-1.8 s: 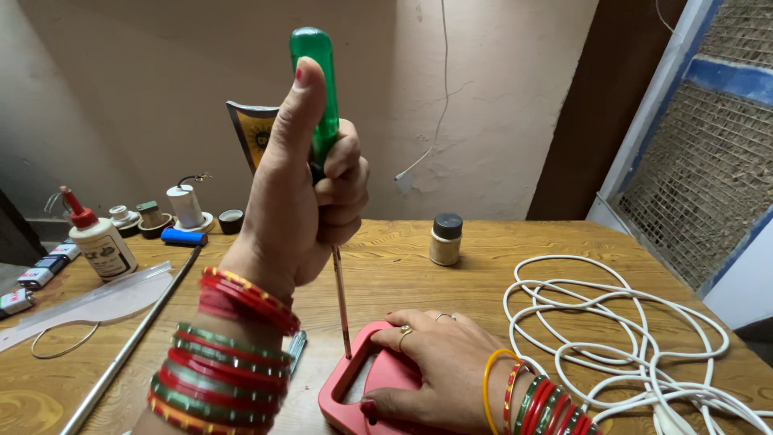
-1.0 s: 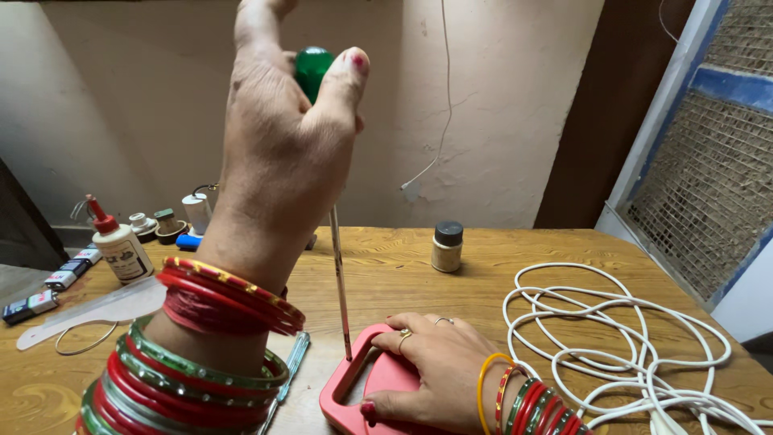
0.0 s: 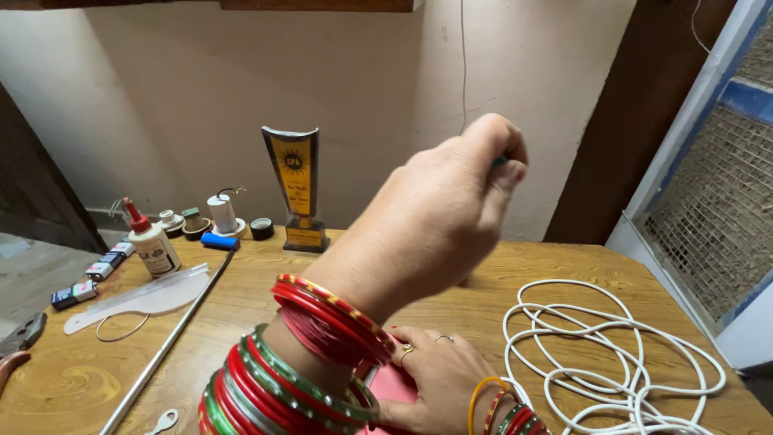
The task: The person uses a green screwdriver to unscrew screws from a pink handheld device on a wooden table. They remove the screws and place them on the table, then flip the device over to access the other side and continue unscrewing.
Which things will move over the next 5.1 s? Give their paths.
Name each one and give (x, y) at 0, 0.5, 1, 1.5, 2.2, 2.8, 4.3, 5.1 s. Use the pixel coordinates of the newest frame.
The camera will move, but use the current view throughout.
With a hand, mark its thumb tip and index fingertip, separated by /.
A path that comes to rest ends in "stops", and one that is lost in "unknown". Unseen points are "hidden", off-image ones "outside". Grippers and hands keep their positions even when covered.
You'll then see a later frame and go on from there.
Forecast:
green-handled screwdriver: (499, 162) (428, 153) (316, 278) (319, 248) (343, 251) (363, 254) (373, 275) (336, 259)
left hand: (523, 156)/(513, 155) (458, 150)/(442, 145) (351, 135)/(335, 144) (356, 137)/(355, 151) (456, 160)/(412, 177) (432, 169)/(397, 153) (443, 211)/(422, 182) (392, 191)/(381, 161)
right hand: (367, 411)/(373, 350) (372, 416)/(386, 349) (363, 418)/(379, 343) (363, 417)/(379, 338) (362, 417)/(376, 348) (362, 418)/(383, 340) stops

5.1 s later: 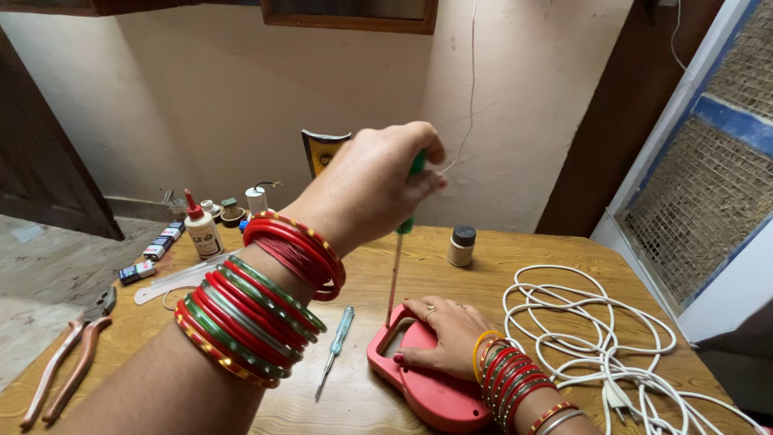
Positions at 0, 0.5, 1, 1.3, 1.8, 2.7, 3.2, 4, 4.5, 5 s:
green-handled screwdriver: (403, 228) (394, 206) (331, 230) (280, 342) (294, 313) (317, 266) stops
small translucent blue tester screwdriver: (335, 349) (335, 349) (335, 349) (335, 349) (335, 349) (335, 349) (331, 247) (380, 226) (379, 228) (367, 234)
left hand: (441, 183)/(432, 162) (432, 132)/(408, 123) (370, 156)/(348, 145) (320, 223)/(313, 212) (327, 264)/(313, 254) (344, 302)/(330, 294) (346, 255)/(342, 237) (396, 256)/(395, 231) (396, 258)/(395, 234) (385, 260)/(383, 241)

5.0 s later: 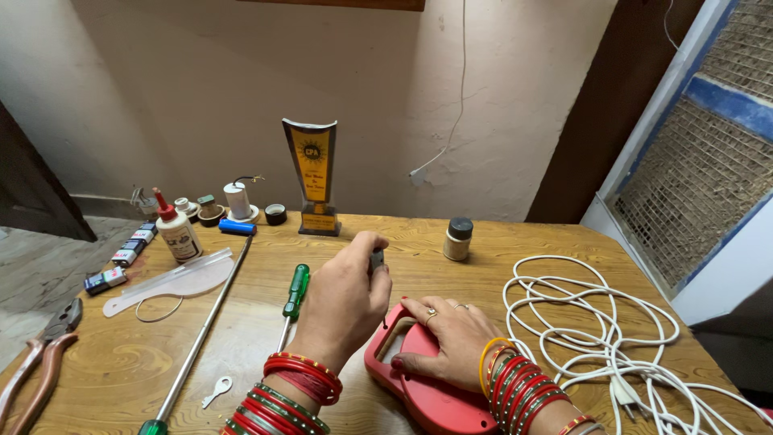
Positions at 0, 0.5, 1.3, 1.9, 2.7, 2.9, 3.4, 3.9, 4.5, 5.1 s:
small translucent blue tester screwdriver: (377, 262) (387, 312) (387, 313) (390, 320) (385, 316) (393, 317) hidden hidden (397, 321) hidden
left hand: (383, 264)/(380, 242) (387, 269)/(378, 265) (382, 268)/(380, 273) (377, 289)/(371, 291) (368, 270)/(362, 268) (381, 283)/(381, 283) (425, 276)/(408, 275) (414, 290)/(411, 277) (439, 265)/(401, 276) (439, 280)/(419, 273)
right hand: (401, 361)/(405, 298) (396, 362)/(406, 297) (397, 362)/(406, 300) (398, 363)/(407, 299) (396, 361)/(409, 299) (396, 360)/(409, 297) (400, 364)/(408, 317) (399, 361)/(414, 325) (397, 360)/(408, 298) (400, 359)/(411, 318)

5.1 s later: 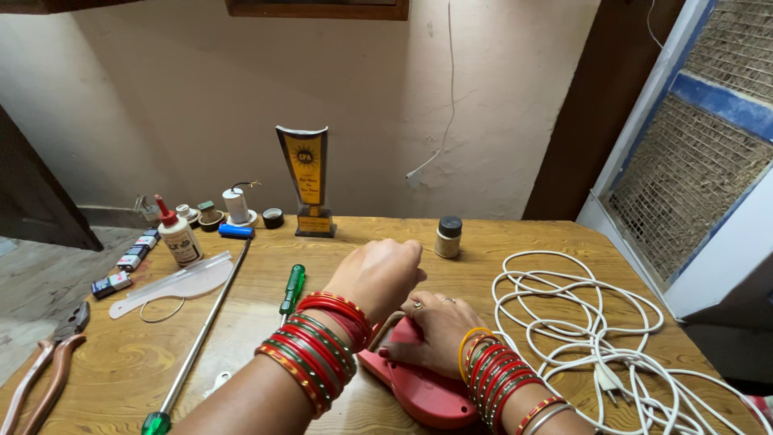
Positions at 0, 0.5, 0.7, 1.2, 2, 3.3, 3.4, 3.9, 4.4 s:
left hand: (421, 277)/(402, 271) (423, 274)/(406, 283) (437, 283)/(423, 284) (397, 274)/(384, 277) (409, 254)/(388, 262) (402, 269)/(395, 261) (410, 269)/(394, 265) (415, 259)/(397, 245) (402, 263)/(393, 265)
right hand: (386, 353)/(397, 314) (384, 352)/(395, 311) (388, 353)/(400, 323) (380, 352)/(398, 314) (383, 350)/(393, 313) (381, 351)/(398, 293) (382, 351)/(399, 295) (384, 351)/(400, 303) (383, 350)/(397, 298)

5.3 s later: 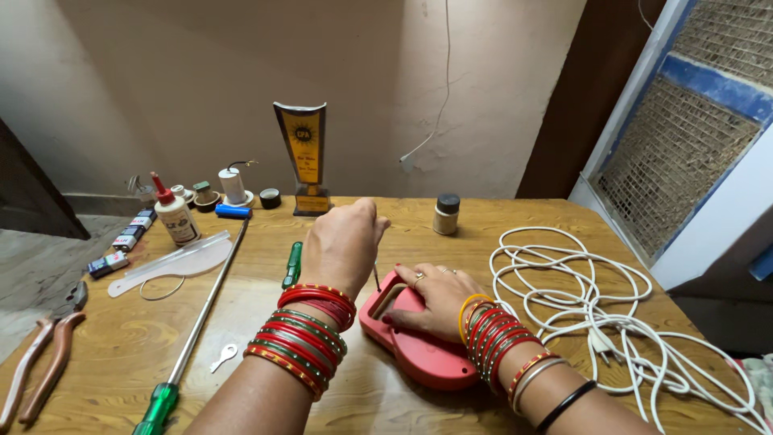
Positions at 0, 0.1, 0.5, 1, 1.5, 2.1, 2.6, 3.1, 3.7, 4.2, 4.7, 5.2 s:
small translucent blue tester screwdriver: (376, 272) (376, 274) (376, 257) (377, 235) (369, 251) (372, 240) (378, 274) (349, 322) (316, 375) (341, 310) (354, 311) (343, 306)
left hand: (389, 215)/(368, 220) (389, 221)/(367, 231) (385, 242)/(385, 211) (393, 230)/(372, 225) (359, 226)/(357, 202) (387, 225)/(365, 214) (363, 245)/(379, 234) (355, 267)/(352, 266) (321, 346)/(319, 335) (330, 269)/(324, 251) (346, 280)/(331, 284) (346, 291)/(332, 297)

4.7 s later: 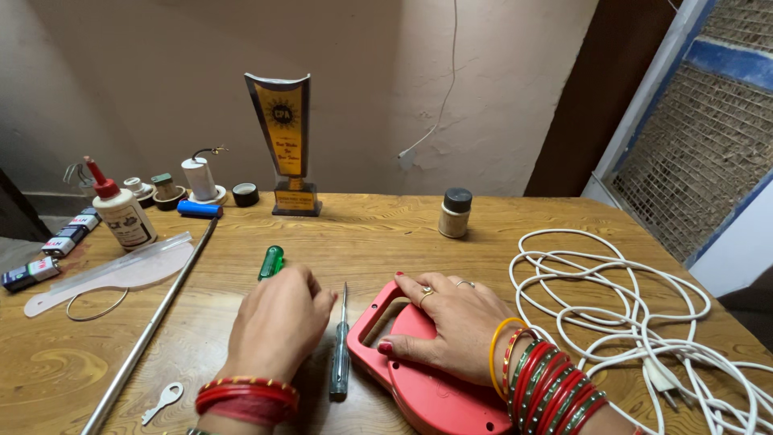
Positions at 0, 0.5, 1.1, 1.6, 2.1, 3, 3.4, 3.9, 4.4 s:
small translucent blue tester screwdriver: (342, 338) (327, 332) (314, 247) (335, 254) (347, 257) (350, 254) (346, 252) (358, 262) (357, 259)
left hand: (331, 299)/(312, 303) (331, 313)/(313, 320) (308, 253)/(300, 238) (327, 233)/(302, 200) (357, 246)/(331, 210) (365, 249)/(340, 212) (359, 246)/(336, 209) (355, 235)/(340, 194) (340, 235)/(334, 202)

